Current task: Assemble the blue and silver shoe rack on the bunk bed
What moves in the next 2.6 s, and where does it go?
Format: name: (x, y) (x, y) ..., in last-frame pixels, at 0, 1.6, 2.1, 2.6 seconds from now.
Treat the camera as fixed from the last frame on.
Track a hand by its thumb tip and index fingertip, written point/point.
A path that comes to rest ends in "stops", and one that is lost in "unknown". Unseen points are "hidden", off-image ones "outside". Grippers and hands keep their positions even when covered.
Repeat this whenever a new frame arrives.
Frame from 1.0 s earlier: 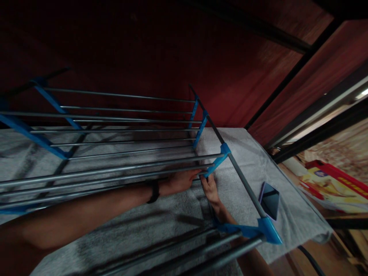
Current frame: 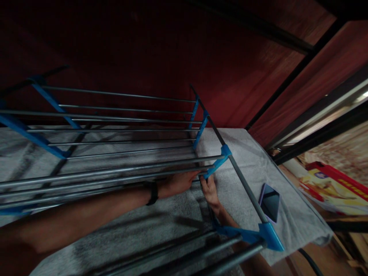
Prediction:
left hand: (194, 175)/(203, 171) (197, 196)/(206, 194) (188, 186)/(195, 179) (190, 182)/(199, 175)

